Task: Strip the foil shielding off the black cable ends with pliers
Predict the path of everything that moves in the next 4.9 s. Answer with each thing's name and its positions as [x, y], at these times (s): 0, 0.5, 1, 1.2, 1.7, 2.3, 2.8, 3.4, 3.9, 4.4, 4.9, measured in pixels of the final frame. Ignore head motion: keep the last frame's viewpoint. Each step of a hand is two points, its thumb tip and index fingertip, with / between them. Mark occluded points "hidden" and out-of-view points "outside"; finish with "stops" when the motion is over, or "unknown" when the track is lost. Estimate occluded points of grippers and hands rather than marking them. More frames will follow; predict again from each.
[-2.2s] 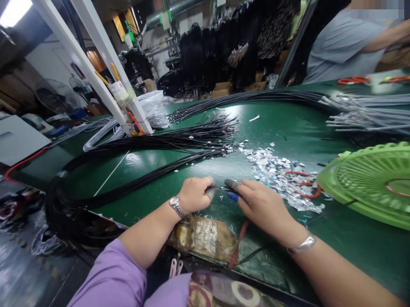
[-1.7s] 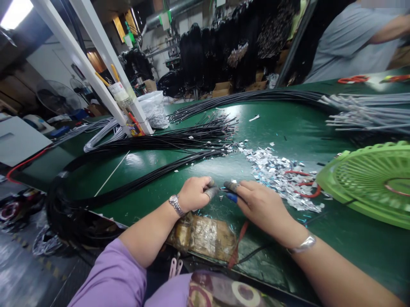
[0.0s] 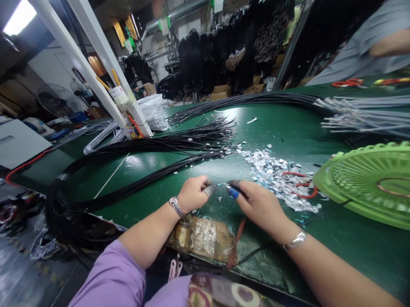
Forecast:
small black cutting pliers with red strap: [236, 189] [237, 187] [238, 186] [238, 186] [237, 185] [236, 184] [232, 198] [229, 190] [229, 191] [227, 191] [224, 191]
black cable with foil-shielded end: [216, 186] [217, 187] [221, 189] [222, 189] [221, 189] [218, 186] [219, 198] [214, 182] stops
left hand: [215, 188]/[212, 190] [218, 189]/[215, 192] [225, 192]/[215, 193] [227, 191]/[215, 193] [229, 190]/[215, 193] [216, 191]/[213, 192] [224, 202]/[211, 207] [215, 186]/[210, 189] [217, 189]/[212, 192] [215, 189]/[210, 193] [213, 186]/[208, 190]
right hand: [234, 189]/[229, 190] [225, 188]/[226, 191] [227, 187]/[228, 192] [227, 187]/[228, 191] [228, 188]/[228, 190] [225, 185]/[227, 190] [239, 202]/[230, 201] [226, 193]/[220, 191] [224, 194]/[223, 197] [223, 193]/[224, 200] [222, 194]/[225, 202]

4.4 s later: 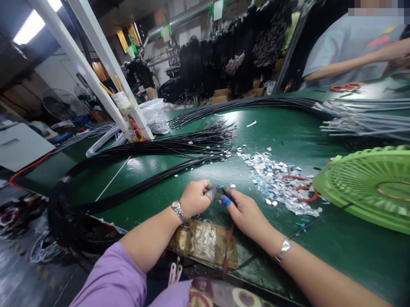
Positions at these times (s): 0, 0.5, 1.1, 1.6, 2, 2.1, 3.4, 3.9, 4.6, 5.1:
small black cutting pliers with red strap: [227, 194] [224, 194] [239, 187] [238, 192] [238, 192] [238, 193] [232, 195] [236, 193] [226, 199] [232, 194]
black cable with foil-shielded end: [215, 188] [213, 186] [221, 194] [220, 195] [220, 194] [220, 194] [216, 188] [220, 199] [217, 198] [216, 193]
left hand: [215, 192]/[211, 196] [213, 189]/[209, 193] [221, 196]/[214, 200] [224, 196]/[213, 199] [223, 195]/[215, 198] [221, 195]/[216, 198] [214, 193]/[214, 193] [226, 203]/[217, 203] [212, 199]/[213, 199] [216, 196]/[213, 198]
right hand: [223, 196]/[224, 204] [222, 197]/[225, 205] [227, 186]/[230, 189] [225, 188]/[225, 180] [226, 193]/[220, 184] [224, 195]/[219, 186] [229, 197]/[225, 192] [227, 199]/[229, 202] [228, 198]/[228, 201] [225, 195]/[231, 198]

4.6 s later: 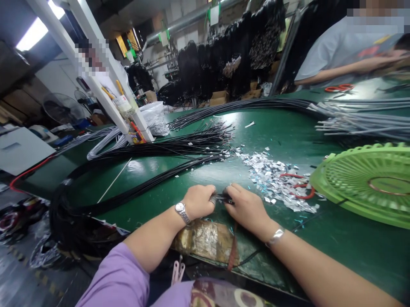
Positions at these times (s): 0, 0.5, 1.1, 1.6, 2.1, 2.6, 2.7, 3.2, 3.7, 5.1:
small black cutting pliers with red strap: [226, 198] [232, 193] [231, 196] [234, 193] [237, 192] [230, 198] [232, 199] [237, 192] [243, 185] [242, 187]
left hand: [212, 198]/[214, 199] [217, 195]/[214, 197] [217, 199]/[215, 200] [219, 197]/[214, 199] [220, 195]/[212, 197] [216, 202]/[215, 201] [217, 202]/[216, 202] [220, 197]/[216, 200] [219, 194]/[215, 197] [225, 195]/[218, 197]
right hand: [228, 197]/[228, 200] [226, 194]/[231, 197] [232, 197]/[236, 197] [227, 194]/[237, 196] [224, 193]/[233, 196] [230, 200]/[235, 201] [231, 200]/[235, 202] [226, 193]/[237, 197] [230, 184]/[240, 187] [226, 186]/[231, 193]

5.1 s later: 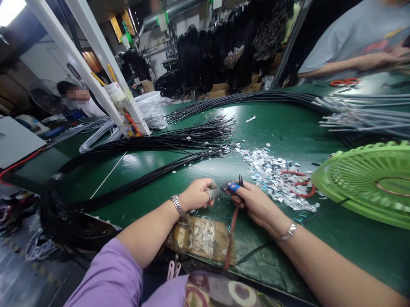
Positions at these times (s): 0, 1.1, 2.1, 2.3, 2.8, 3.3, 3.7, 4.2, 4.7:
small black cutting pliers with red strap: [241, 184] [238, 186] [232, 190] [233, 190] [244, 184] [240, 184] [242, 184] [241, 185] [245, 185]
left hand: [223, 192]/[216, 194] [218, 193]/[216, 195] [218, 193]/[216, 195] [218, 191]/[217, 194] [216, 198]/[218, 197] [211, 198]/[215, 196] [211, 196]/[213, 196] [214, 196]/[214, 195] [215, 193]/[214, 194]
right hand: [225, 183]/[230, 191] [225, 183]/[226, 193] [221, 197]/[223, 190] [222, 188]/[230, 196] [229, 181]/[230, 186] [229, 183]/[231, 191] [227, 185]/[228, 188] [226, 190]/[227, 189] [227, 188]/[226, 178]

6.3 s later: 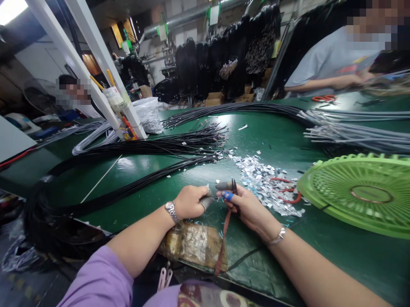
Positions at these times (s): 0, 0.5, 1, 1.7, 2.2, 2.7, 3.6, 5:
small black cutting pliers with red strap: [234, 188] [237, 189] [232, 193] [232, 192] [226, 199] [227, 193] [227, 194] [226, 210]
black cable with foil-shielded end: [213, 195] [214, 196] [213, 196] [215, 201] [215, 205] [212, 198] [210, 194] [214, 209]
left hand: [210, 200]/[208, 201] [210, 201]/[209, 201] [210, 198]/[208, 200] [211, 204]/[209, 205] [207, 211]/[206, 211] [209, 201]/[207, 202] [207, 196]/[203, 198] [216, 212]/[205, 212]
right hand: [219, 194]/[220, 189] [219, 195]/[221, 188] [218, 196]/[218, 190] [221, 199]/[219, 194] [219, 206]/[217, 204] [216, 197]/[218, 197] [216, 199]/[216, 187] [220, 210]/[218, 216]

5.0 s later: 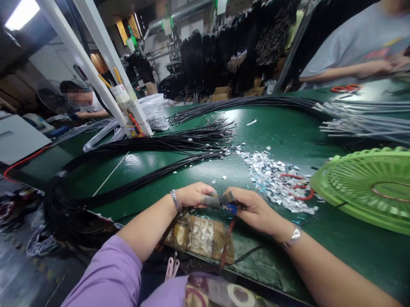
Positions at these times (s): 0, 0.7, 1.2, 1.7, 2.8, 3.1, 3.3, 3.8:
small black cutting pliers with red strap: [233, 205] [237, 195] [230, 204] [174, 222] stops
black cable with foil-shielded end: [220, 204] [221, 206] [220, 225] [149, 283] [171, 281] [171, 287] [172, 286] [173, 290]
left hand: [223, 206]/[212, 207] [220, 210]/[214, 206] [221, 228]/[210, 221] [140, 292]/[149, 286] [164, 289]/[170, 284] [165, 293]/[173, 289] stops
right hand: [227, 205]/[225, 211] [223, 195]/[228, 203] [221, 210]/[231, 210] [209, 248]/[220, 249] [177, 254]/[182, 273] [174, 255]/[181, 272] [175, 253]/[180, 273] [181, 251]/[182, 272]

